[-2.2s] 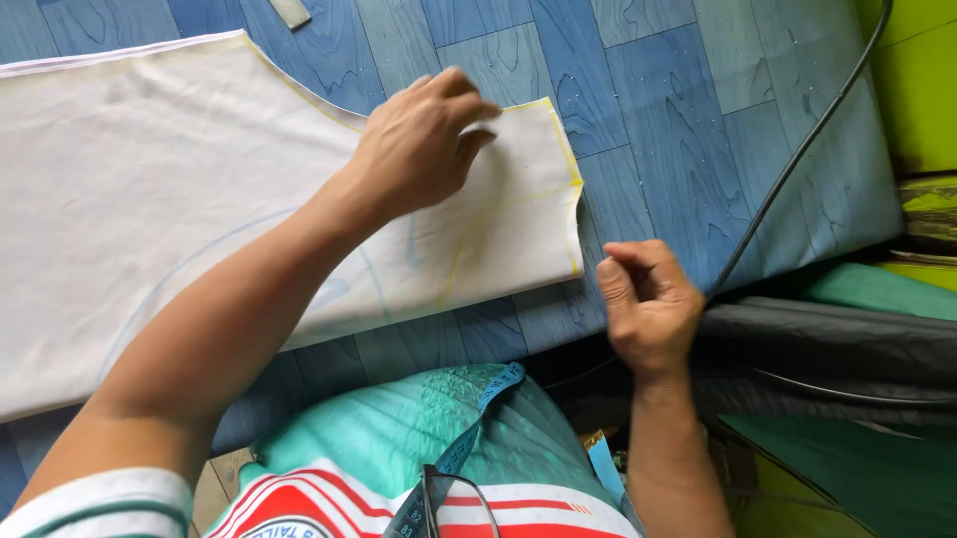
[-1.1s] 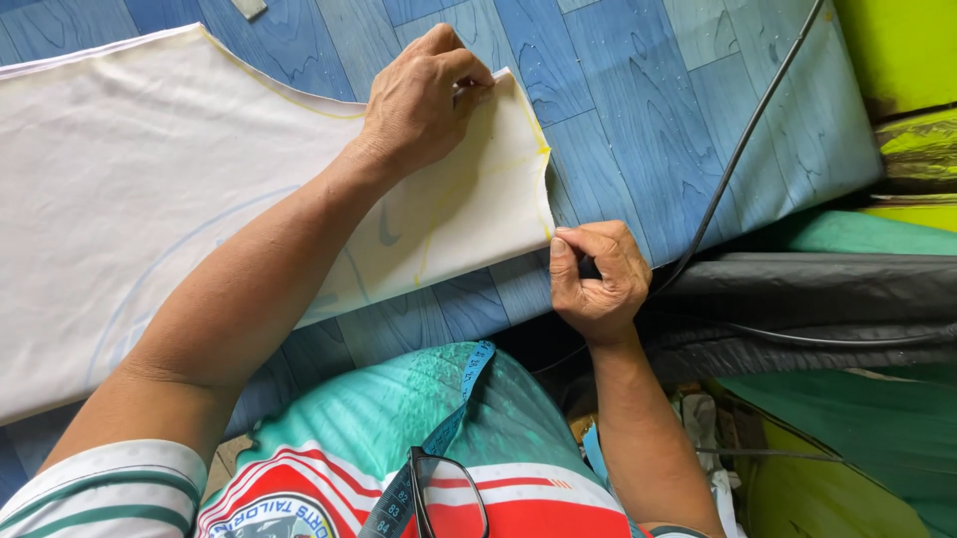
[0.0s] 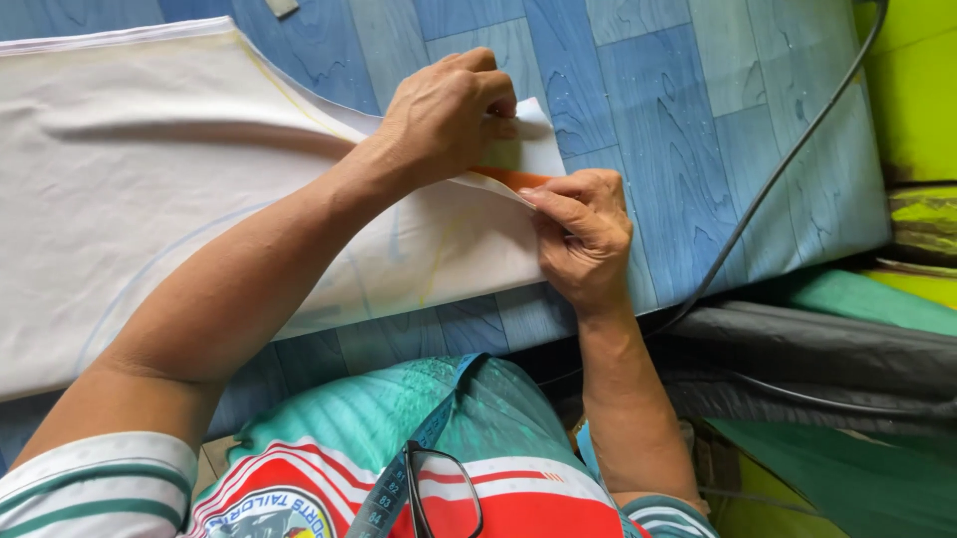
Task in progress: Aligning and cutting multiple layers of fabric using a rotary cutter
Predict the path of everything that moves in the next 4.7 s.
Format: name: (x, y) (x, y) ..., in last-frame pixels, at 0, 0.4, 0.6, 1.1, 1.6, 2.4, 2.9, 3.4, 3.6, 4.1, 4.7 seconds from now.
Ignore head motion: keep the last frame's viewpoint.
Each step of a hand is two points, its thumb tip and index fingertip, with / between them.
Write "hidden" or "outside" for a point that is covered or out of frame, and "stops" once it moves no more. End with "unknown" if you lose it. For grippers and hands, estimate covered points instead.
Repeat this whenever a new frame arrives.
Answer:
stack of white, black and orange fabric panels: (404, 232) (401, 231) (402, 231) (399, 232) (396, 240) (397, 234) (397, 232) (399, 234) (402, 227) (402, 223) (404, 267)
left hand: (506, 120)/(501, 122) (507, 115)/(512, 126) (506, 117)/(509, 127) (504, 118)/(506, 131) (482, 189)/(489, 189) (486, 120)/(490, 139) (517, 131)/(487, 134) (521, 123)/(502, 109) (510, 113)/(504, 125) (514, 144)/(533, 93) (506, 202)/(507, 200)
right hand: (541, 194)/(527, 197) (517, 205)/(518, 195) (527, 196)/(519, 195) (516, 203)/(519, 196) (519, 238)/(514, 240) (494, 296)/(498, 297) (500, 289)/(503, 294) (497, 283)/(504, 291) (500, 285)/(509, 289) (504, 280)/(511, 287) (506, 284)/(534, 259)

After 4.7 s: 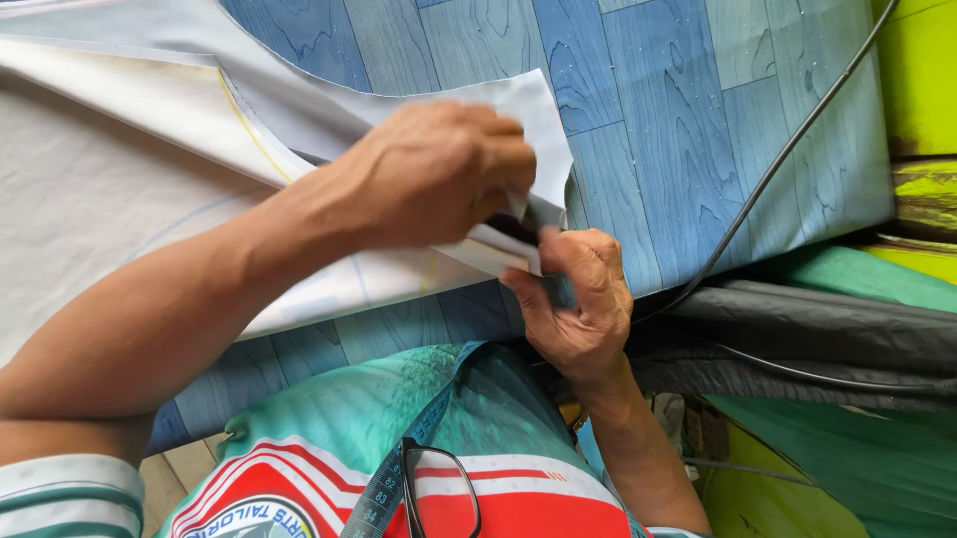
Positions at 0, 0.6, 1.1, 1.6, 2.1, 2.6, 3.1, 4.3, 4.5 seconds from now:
stack of white, black and orange fabric panels: (401, 257) (381, 214) (384, 220) (379, 221) (376, 220) (375, 222) (368, 221) (378, 211) (373, 210)
left hand: (508, 187)/(509, 185) (479, 113)/(489, 103) (505, 99)/(499, 87) (505, 113)/(506, 81) (482, 89)/(504, 91) (483, 104)/(503, 118) (488, 196)/(492, 198) (490, 95)/(507, 82) (497, 76)/(509, 82)
right hand: (510, 274)/(540, 248) (516, 329)/(496, 334) (501, 336)/(482, 339) (496, 318)/(480, 326) (493, 315)/(476, 320) (498, 302)/(475, 310) (535, 300)/(503, 297) (504, 323)/(483, 333) (500, 318)/(482, 329)

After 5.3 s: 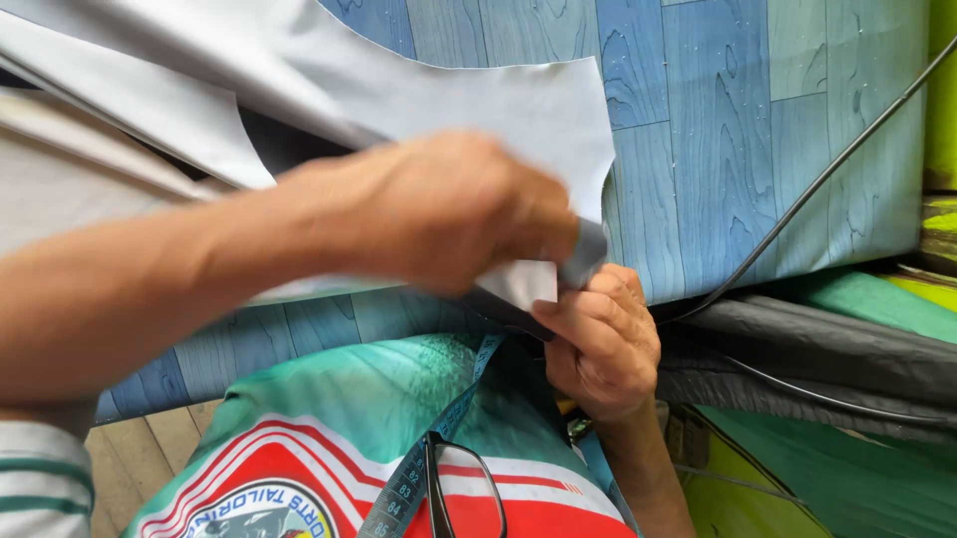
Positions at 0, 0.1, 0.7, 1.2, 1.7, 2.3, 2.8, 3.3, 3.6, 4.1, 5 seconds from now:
stack of white, black and orange fabric panels: (419, 187) (413, 180) (401, 189) (410, 191) (406, 188) (408, 189) (407, 188) (414, 230) (401, 189) (395, 197) (404, 196)
left hand: (526, 238)/(534, 252) (492, 315)/(507, 323) (532, 59)/(543, 49) (524, 78)/(545, 81) (561, 101)/(553, 82) (547, 73)/(597, 54) (566, 67)/(614, 48) (578, 179)/(626, 148) (528, 331)/(532, 342) unknown
right hand: (553, 307)/(539, 310) (559, 311)/(562, 308) (523, 336)/(535, 333) (528, 337)/(519, 340) (525, 333)/(513, 337) (527, 333)/(510, 335) (523, 326)/(508, 327) (536, 329)/(523, 321) (525, 350)/(526, 339) (532, 330)/(509, 325) (496, 353)/(478, 353)

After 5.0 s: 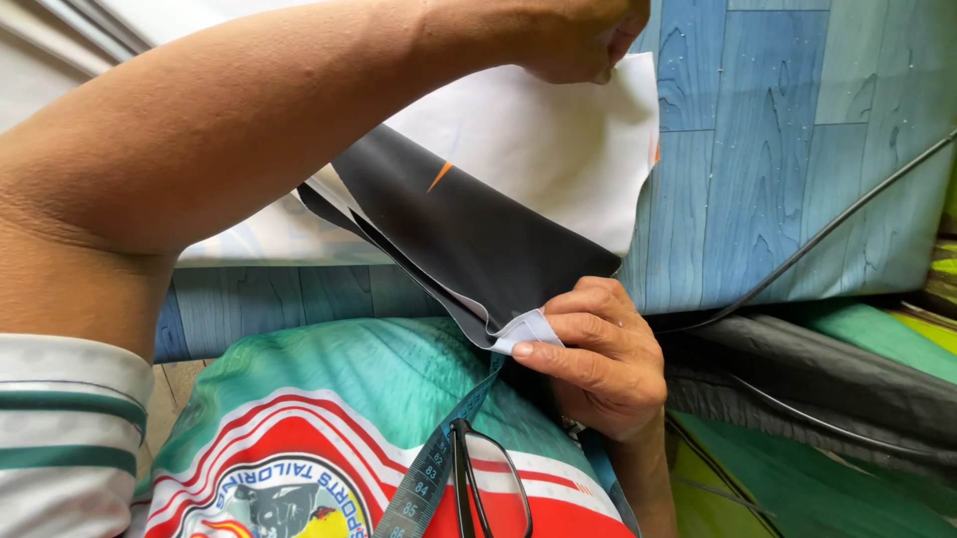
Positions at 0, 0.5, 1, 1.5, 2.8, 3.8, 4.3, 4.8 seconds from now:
stack of white, black and orange fabric panels: (443, 176) (441, 178) (440, 176) (439, 177) (448, 177) (474, 162) (457, 170) (458, 174)
left hand: (597, 83)/(599, 66) (575, 66)/(606, 70) (608, 93)/(622, 72) (606, 80)/(618, 71) (617, 145)/(683, 72) (610, 318)/(603, 305) (348, 95)/(293, 92) (613, 64)/(609, 44)
right hand: (537, 350)/(519, 348) (531, 342)/(510, 355) (539, 344)/(519, 345) (544, 344)/(523, 343) (559, 325)/(543, 323) (604, 303)/(656, 297) (590, 325)/(556, 319) (559, 340)/(540, 333)

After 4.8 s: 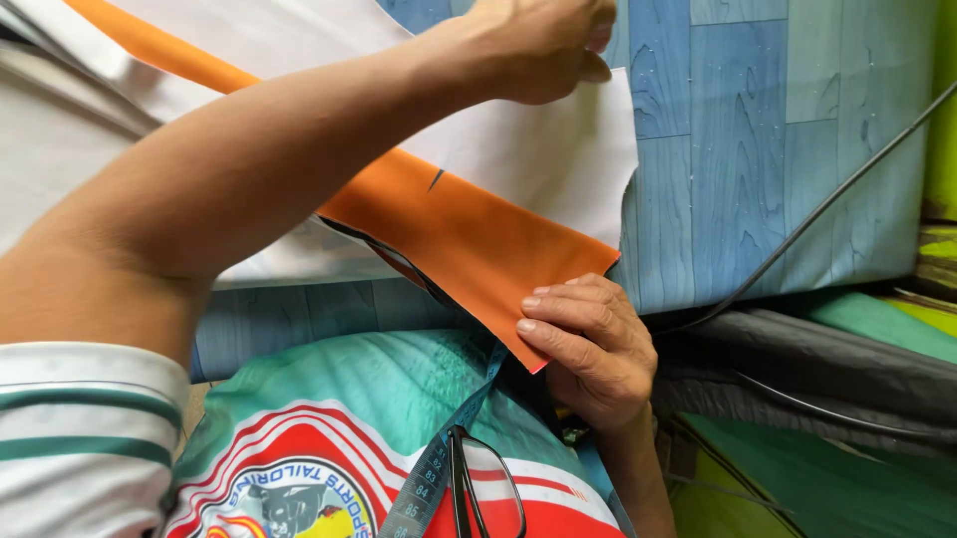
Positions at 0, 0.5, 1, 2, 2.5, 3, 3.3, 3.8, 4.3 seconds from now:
left hand: (584, 74)/(578, 56) (584, 96)/(594, 80) (570, 73)/(593, 80) (585, 91)/(655, 68) (588, 95)/(617, 101) (575, 214)/(575, 226) (589, 136)/(594, 147) (593, 104)/(590, 85) (578, 82)/(615, 82)
right hand: (541, 331)/(523, 326) (544, 328)/(529, 322) (546, 322)/(528, 318) (545, 319)/(526, 316) (554, 301)/(531, 303) (575, 290)/(551, 285) (568, 297)/(539, 297) (547, 321)/(526, 317) (551, 321)/(528, 319)

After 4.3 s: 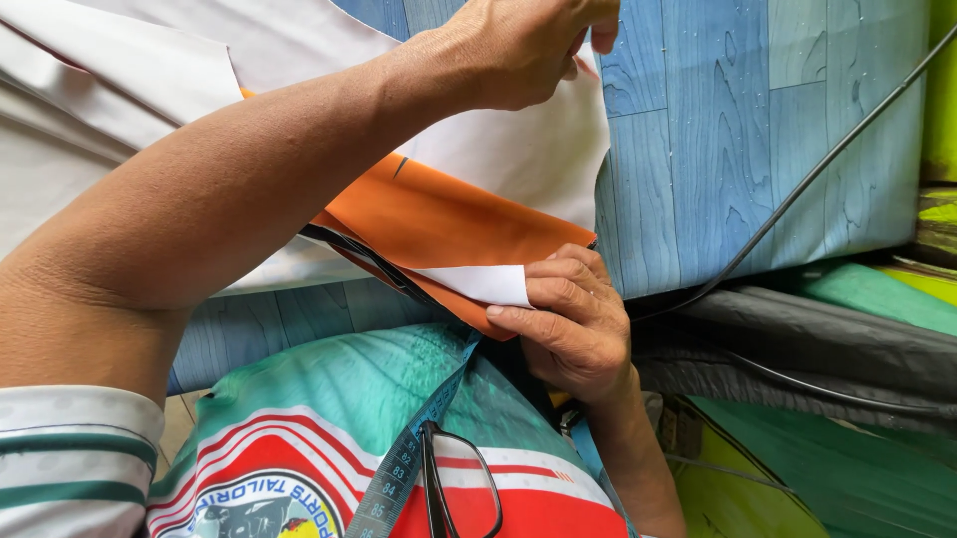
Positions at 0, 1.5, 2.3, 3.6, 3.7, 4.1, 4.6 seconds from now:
stack of white, black and orange fabric panels: (401, 170) (403, 173) (402, 176) (414, 167) (410, 234) (411, 167) (406, 170)
left hand: (546, 57)/(584, 55) (547, 39)/(599, 25) (551, 76)/(551, 60) (502, 291)/(497, 291) (504, 217)/(516, 222) (568, 84)/(567, 38) (565, 86)/(563, 53)
right hand: (514, 314)/(493, 312) (508, 316)/(491, 315) (521, 312)/(498, 314) (529, 303)/(516, 304) (528, 313)/(503, 314) (515, 326)/(497, 333) (512, 334)/(495, 339)

